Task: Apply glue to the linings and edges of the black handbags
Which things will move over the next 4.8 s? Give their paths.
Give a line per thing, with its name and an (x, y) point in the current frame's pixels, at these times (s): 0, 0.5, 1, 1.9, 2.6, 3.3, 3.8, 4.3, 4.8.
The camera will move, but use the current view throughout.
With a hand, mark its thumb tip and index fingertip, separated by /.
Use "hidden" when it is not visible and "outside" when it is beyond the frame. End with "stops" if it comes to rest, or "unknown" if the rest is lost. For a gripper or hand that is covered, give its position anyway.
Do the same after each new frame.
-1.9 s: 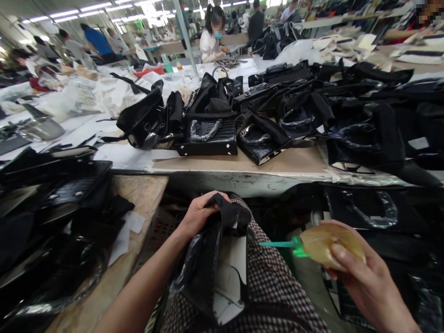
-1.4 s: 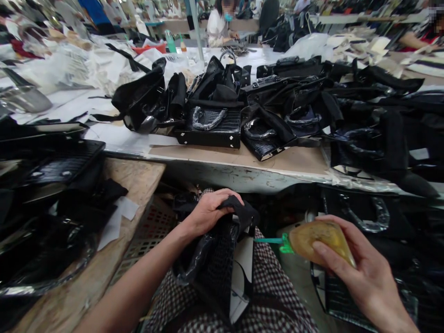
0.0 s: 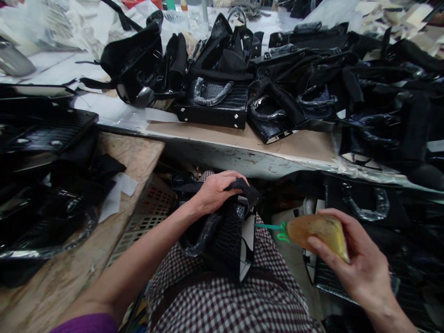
glue squeeze bottle with green nozzle: (314, 234) (313, 233) (313, 234) (314, 255) (320, 251) (352, 235) (338, 251) (299, 248) (281, 236)
black crocodile-pattern handbag: (222, 233) (222, 235) (222, 233) (222, 226) (224, 223) (219, 181) (219, 205) (190, 225) (179, 244)
left hand: (244, 189)/(247, 191) (244, 189)/(248, 192) (244, 189)/(248, 191) (241, 186)/(243, 190) (239, 186)/(243, 188) (221, 161)/(231, 157) (224, 219)/(238, 217) (188, 228)/(195, 220) (188, 255)/(200, 248)
right hand: (310, 234)/(319, 214) (308, 233)/(315, 215) (309, 237)/(315, 218) (314, 251)/(316, 236) (319, 249)/(324, 235) (364, 230)/(342, 217) (345, 247)/(335, 234) (303, 245)/(303, 234) (278, 238)/(286, 222)

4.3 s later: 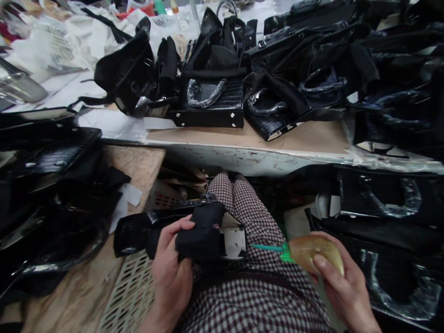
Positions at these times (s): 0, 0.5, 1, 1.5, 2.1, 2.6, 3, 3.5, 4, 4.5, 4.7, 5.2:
glue squeeze bottle with green nozzle: (312, 254) (291, 241) (286, 239) (284, 240) (290, 241) (289, 244) (295, 250) (289, 252) (287, 254) (286, 267) (286, 269) (289, 254)
black crocodile-pattern handbag: (191, 236) (180, 257) (178, 258) (178, 259) (176, 260) (177, 258) (175, 266) (176, 273) stops
left hand: (190, 238)/(196, 231) (191, 267)/(201, 260) (186, 272)/(199, 263) (185, 269)/(197, 261) (184, 269)/(197, 262) (186, 266)/(197, 260) (179, 279)/(189, 275) (181, 295)/(186, 294) (181, 296)/(186, 296) (181, 295)/(189, 293) stops
right hand: (316, 252)/(316, 237) (288, 244)/(296, 225) (282, 241)/(288, 222) (282, 244)/(287, 224) (286, 243)/(291, 225) (286, 245)/(291, 228) (292, 249)/(296, 233) (285, 253)/(293, 235) (283, 253)/(290, 237) (283, 262)/(285, 247) (283, 264)/(284, 249) (284, 250)/(292, 238)

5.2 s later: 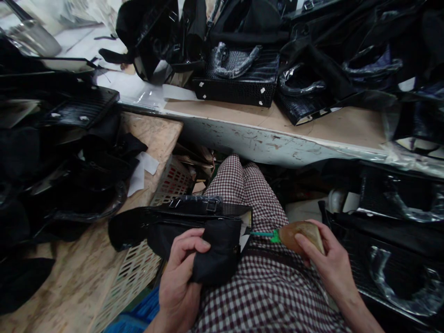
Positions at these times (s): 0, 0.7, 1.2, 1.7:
glue squeeze bottle with green nozzle: (300, 238) (296, 248) (298, 238) (302, 240)
right hand: (297, 234)/(304, 224) (297, 241)/(295, 231) (297, 237)/(304, 225) (299, 236)/(305, 225)

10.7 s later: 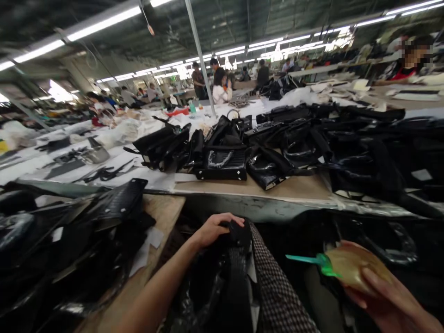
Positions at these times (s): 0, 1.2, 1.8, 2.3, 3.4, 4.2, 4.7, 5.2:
glue squeeze bottle with green nozzle: hidden (308, 257) (310, 276) (314, 285) (319, 277) (318, 287) (346, 280) (340, 284)
black crocodile-pattern handbag: (221, 277) (233, 289) (234, 292) (234, 291) (234, 287) (235, 287) (236, 251) (226, 254)
left hand: (234, 233)/(242, 229) (247, 243)/(256, 241) (249, 245)/(258, 244) (249, 244)/(258, 244) (249, 241)/(256, 239) (250, 241)/(257, 240) (239, 225)/(245, 228) (228, 242)/(238, 241)

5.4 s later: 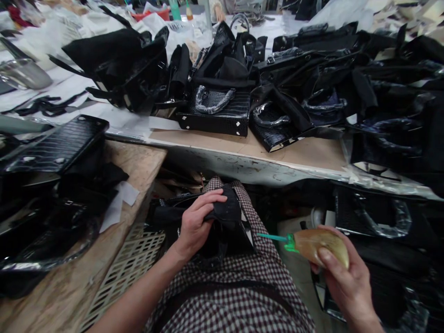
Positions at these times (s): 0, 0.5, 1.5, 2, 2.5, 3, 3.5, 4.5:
glue squeeze bottle with green nozzle: (318, 248) (299, 236) (307, 260) (323, 277) (330, 271) (267, 232) (274, 196) (289, 210)
black crocodile-pattern handbag: (208, 224) (206, 229) (196, 244) (189, 262) (198, 250) (194, 262) (202, 232) (225, 239)
left hand: (214, 209)/(225, 211) (213, 217)/(226, 217) (196, 248)/(212, 243) (194, 272)/(199, 268) (200, 240)/(196, 246) (217, 268)/(221, 268) (239, 252)/(258, 249) (223, 214)/(246, 219)
right hand: (320, 246)/(320, 231) (297, 239)/(307, 223) (306, 255)/(309, 242) (325, 272)/(322, 255) (338, 265)/(322, 253) (285, 226)/(263, 222) (291, 194)/(274, 185) (312, 210)/(283, 198)

